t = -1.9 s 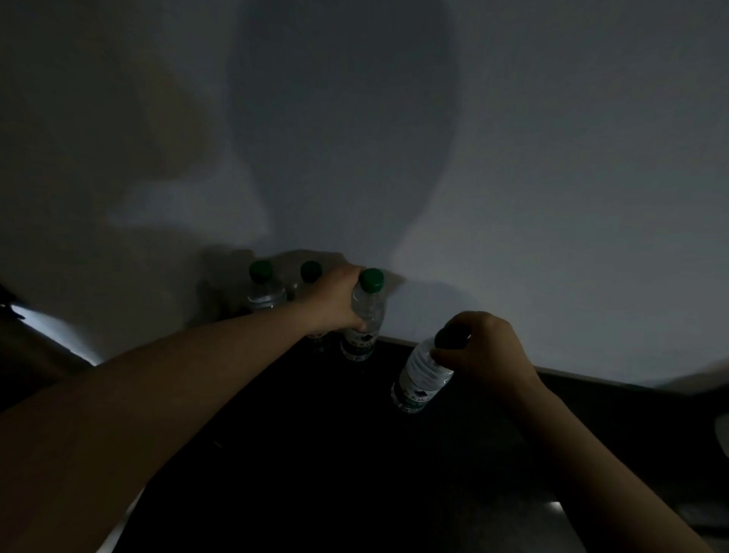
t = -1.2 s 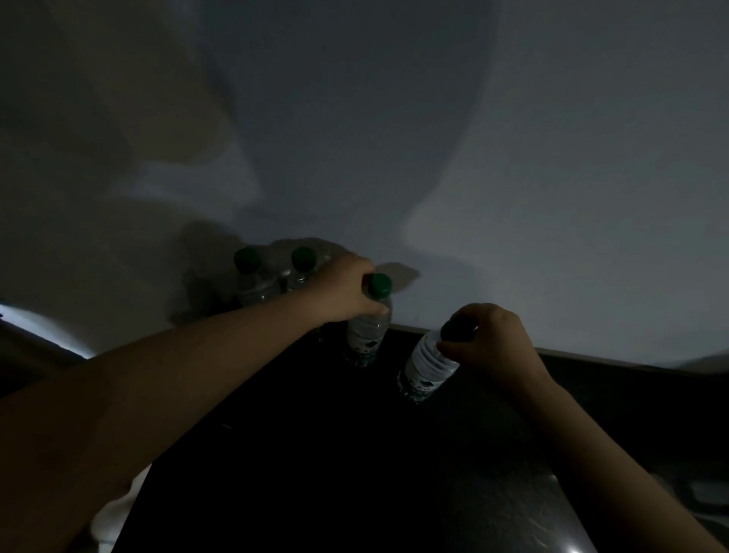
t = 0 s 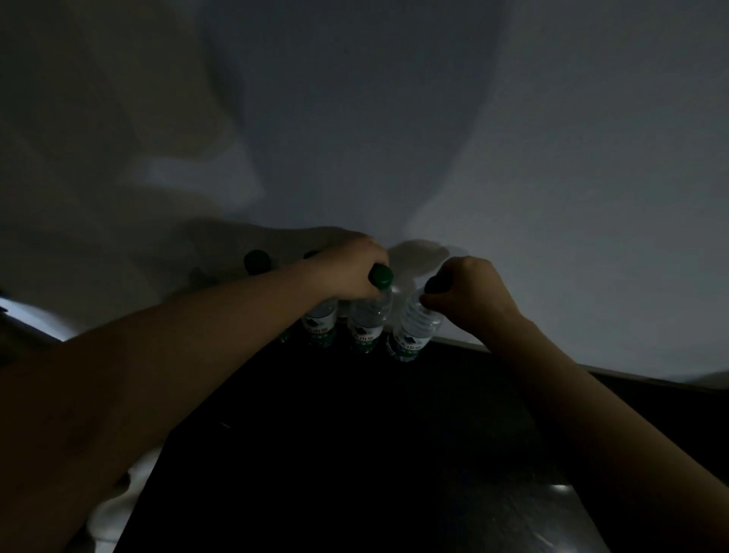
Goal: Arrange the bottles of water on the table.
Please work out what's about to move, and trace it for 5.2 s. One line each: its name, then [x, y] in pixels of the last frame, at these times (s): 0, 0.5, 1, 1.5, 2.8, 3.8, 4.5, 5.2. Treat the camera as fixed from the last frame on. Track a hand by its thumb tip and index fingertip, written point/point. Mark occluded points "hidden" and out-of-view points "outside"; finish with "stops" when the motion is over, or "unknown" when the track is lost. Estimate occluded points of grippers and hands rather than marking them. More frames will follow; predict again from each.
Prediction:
green-capped water bottle: [369, 311] [371, 312] [370, 285] stops
green-capped water bottle: [417, 323] [415, 328] [424, 339] stops
green-capped water bottle: hidden hidden hidden outside outside outside outside [488, 393]
blue-capped water bottle: hidden hidden hidden outside outside outside outside [571, 433]
left hand: [377, 293]/[376, 280] [376, 291]/[375, 279] [382, 330]/[377, 307] outside/[470, 499] outside outside outside/[499, 531] [505, 372]/[513, 356]
right hand: [430, 295]/[445, 291] [421, 301]/[442, 290] [448, 362]/[470, 332] outside outside outside outside [622, 427]/[624, 400]

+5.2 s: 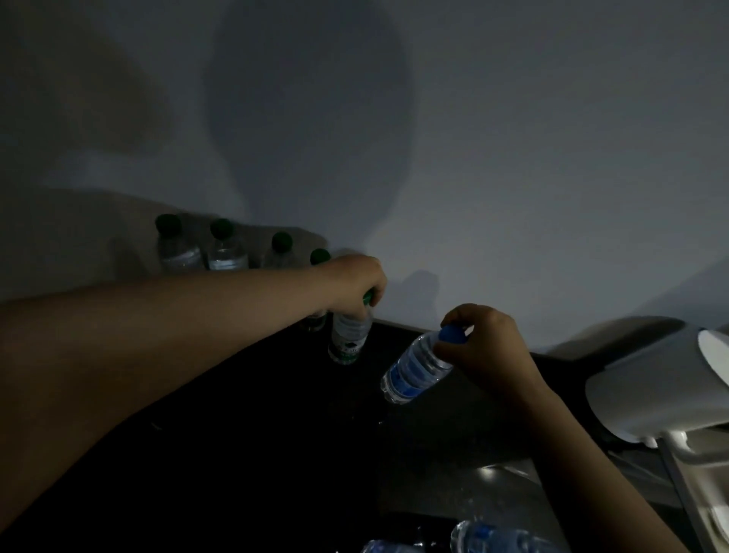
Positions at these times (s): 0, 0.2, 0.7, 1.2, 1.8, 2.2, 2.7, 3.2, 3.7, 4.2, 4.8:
green-capped water bottle: [352, 328] [354, 316] [353, 302] stops
blue-capped water bottle: [419, 365] [416, 354] [405, 336] [401, 318] [393, 308] [396, 308] [390, 307] stops
left hand: [365, 312]/[374, 301] [369, 299]/[376, 292] [364, 285]/[370, 275] [365, 278]/[372, 271] [368, 280]/[376, 268] [368, 280]/[374, 270] [366, 279]/[374, 270] [367, 279]/[374, 270] [368, 279]/[375, 269] [365, 280]/[374, 259] [357, 443]/[380, 408]
right hand: [437, 344]/[440, 326] [432, 329]/[434, 314] [419, 310]/[422, 294] [412, 291]/[415, 277] [401, 281]/[406, 265] [406, 281]/[407, 266] [404, 276]/[401, 261] [402, 276]/[400, 261] [402, 279]/[396, 264] [412, 307]/[417, 276] [440, 507]/[452, 473]

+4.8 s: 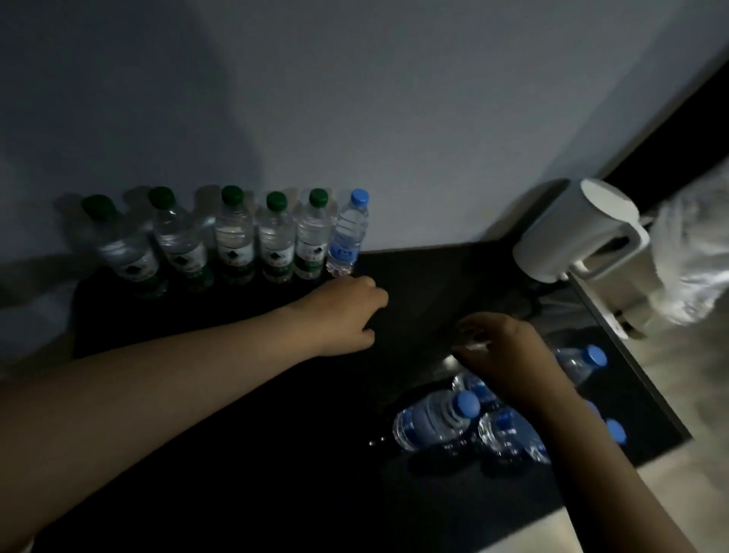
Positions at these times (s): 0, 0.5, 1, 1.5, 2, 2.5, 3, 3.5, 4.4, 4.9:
blue-capped water bottle: [434, 420] [434, 420] [426, 425] [416, 405] [376, 361] [385, 306] [385, 269] [386, 241] [381, 237] [381, 237]
blue-capped water bottle: [513, 433] [513, 433] [513, 433] [518, 429] [480, 401] [469, 317] [459, 287] [449, 265] [434, 250] [422, 235]
left hand: [377, 331]/[384, 302] [463, 415]/[468, 381] [477, 428]/[486, 405] [455, 403]/[456, 389] [414, 350]/[405, 336] [408, 288]/[417, 279] [410, 243]/[413, 238] [407, 215]/[412, 211] [395, 206]/[404, 202] [393, 205]/[403, 201]
right hand: [453, 349]/[453, 325] [549, 433]/[548, 405] [568, 428]/[576, 394] [553, 423]/[559, 402] [516, 387]/[525, 374] [496, 295]/[500, 278] [480, 258]/[481, 244] [468, 236]/[469, 225] [446, 219]/[451, 211] [429, 204]/[441, 201]

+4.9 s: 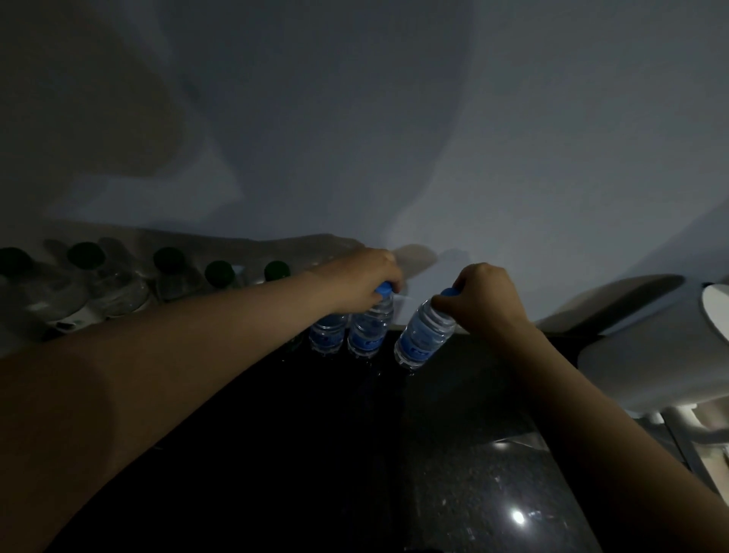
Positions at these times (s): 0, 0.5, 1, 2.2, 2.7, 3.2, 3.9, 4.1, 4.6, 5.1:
blue-capped water bottle: [371, 323] [372, 325] [373, 325] [367, 291] stops
blue-capped water bottle: outside outside outside outside outside outside [469, 536] [482, 502] [480, 404] [470, 346]
blue-capped water bottle: outside outside outside outside outside outside outside outside [609, 506] [566, 412]
left hand: [380, 293]/[397, 288] [380, 293]/[400, 288] [380, 290]/[401, 287] outside/[476, 527] outside outside outside/[529, 545] [525, 530]/[536, 516] [525, 401]/[535, 393] [501, 335]/[511, 326]
right hand: [435, 297]/[456, 294] [422, 288]/[440, 287] [422, 288]/[442, 283] outside outside outside outside outside [631, 479]/[649, 461] [580, 388]/[593, 368]

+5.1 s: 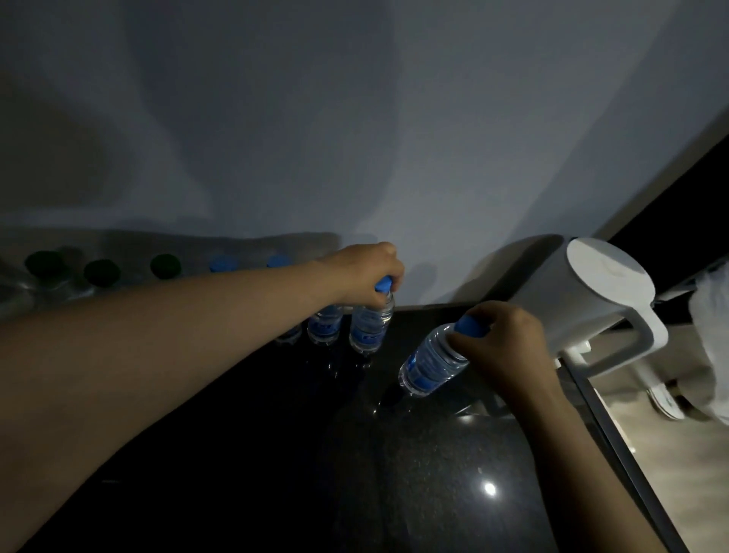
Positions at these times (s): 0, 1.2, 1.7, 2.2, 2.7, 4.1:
blue-capped water bottle: [439, 358] [434, 319] [420, 303] [419, 298] [422, 300] [410, 302]
left hand: [384, 299]/[394, 290] [383, 287]/[394, 276] [365, 286]/[376, 274] [379, 286]/[391, 277] stops
right hand: [449, 335]/[460, 317] [444, 288]/[455, 278] [425, 266]/[447, 267] [421, 264]/[440, 259] [429, 266]/[445, 260] [419, 270]/[431, 260]

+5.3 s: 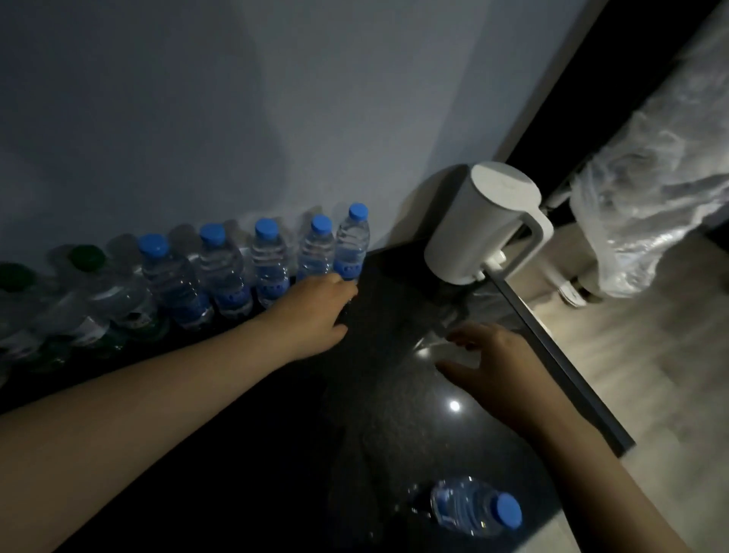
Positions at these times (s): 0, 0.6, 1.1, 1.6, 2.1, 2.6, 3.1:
blue-capped water bottle: [473, 507] [473, 507] [468, 502] [458, 379] [409, 288] [386, 253] [379, 247]
left hand: [351, 325]/[359, 292] [391, 490]/[399, 453] [369, 507]/[383, 467] [355, 446]/[362, 416] [336, 376]/[339, 347] [325, 350]/[323, 326] [315, 339]/[313, 317]
right hand: [436, 357]/[441, 330] [488, 518]/[497, 474] [489, 480]/[506, 486] [471, 350]/[488, 359] [414, 261]/[428, 256] [387, 232]/[397, 224] [379, 226]/[388, 216]

